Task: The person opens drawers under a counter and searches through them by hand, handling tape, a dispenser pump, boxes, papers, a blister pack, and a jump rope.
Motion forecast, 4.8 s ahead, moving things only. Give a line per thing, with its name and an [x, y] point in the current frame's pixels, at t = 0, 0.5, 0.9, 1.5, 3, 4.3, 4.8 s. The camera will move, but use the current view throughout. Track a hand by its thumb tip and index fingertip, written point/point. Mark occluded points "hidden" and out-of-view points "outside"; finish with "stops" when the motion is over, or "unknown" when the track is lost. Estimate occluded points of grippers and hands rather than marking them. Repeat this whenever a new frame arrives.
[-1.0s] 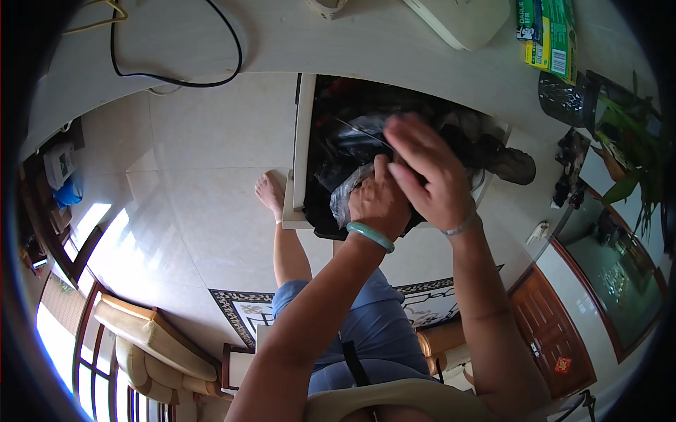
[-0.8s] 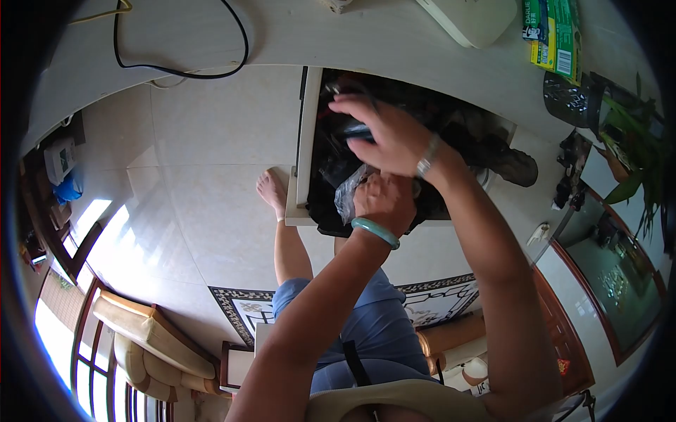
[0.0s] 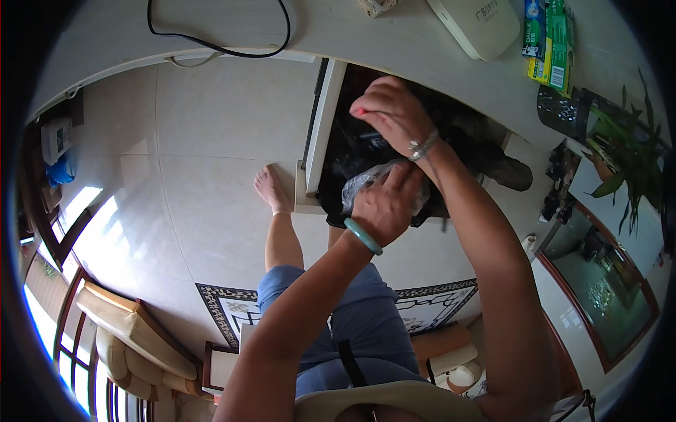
black jump rope with red-tipped handles: [364, 118] [506, 159] [529, 191] [511, 196] [425, 181] [496, 198] [492, 187]
small crumpled clear plastic bag: [380, 187] [405, 197] [382, 183] outside outside hidden hidden
left hand: [403, 197]/[414, 171] [408, 230]/[436, 200] [334, 210]/[371, 182] outside [400, 186]/[398, 169] [371, 193]/[373, 180] [370, 174]/[357, 140]
right hand: [362, 114]/[359, 111] [561, 190]/[546, 168] [585, 241]/[574, 214] [545, 231]/[537, 215] [435, 195]/[444, 161] [553, 209]/[540, 184] [550, 193]/[534, 172]

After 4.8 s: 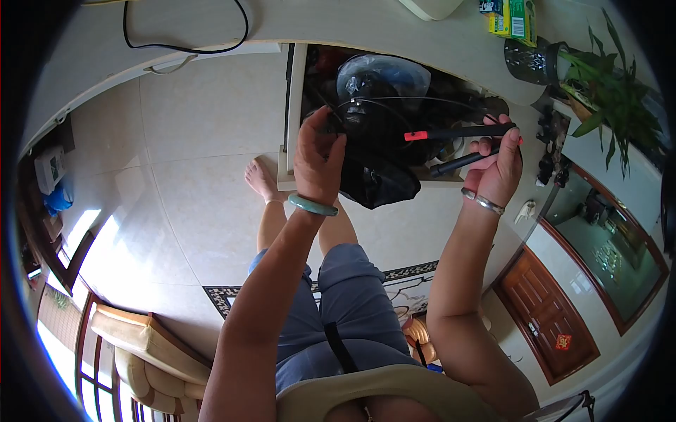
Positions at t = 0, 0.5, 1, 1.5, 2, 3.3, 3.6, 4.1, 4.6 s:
black jump rope with red-tipped handles: [461, 135] [457, 123] [449, 138] [445, 161] [447, 158] [388, 113] [394, 121] [385, 133] [375, 137]
translucent bag with blue contents: [383, 79] [383, 79] [383, 79] [405, 129] [404, 126] [402, 111] stops
black plastic bag: [377, 172] [374, 171] [371, 168] [374, 182] [361, 174] [378, 177] stops
left hand: [340, 140]/[323, 110] [336, 162]/[332, 130] [356, 99]/[344, 66] [389, 172]/[397, 155] [408, 187]/[405, 151] [348, 125]/[364, 123] [338, 120]/[358, 120] [340, 124]/[353, 117] [336, 121]/[351, 112]
right hand: [521, 131]/[502, 115] [518, 122]/[497, 109] [508, 137]/[490, 114] [480, 125]/[460, 122] [483, 129]/[466, 125] [446, 107]/[432, 105] [440, 119]/[427, 108] [409, 144]/[406, 123] [391, 148]/[389, 124]

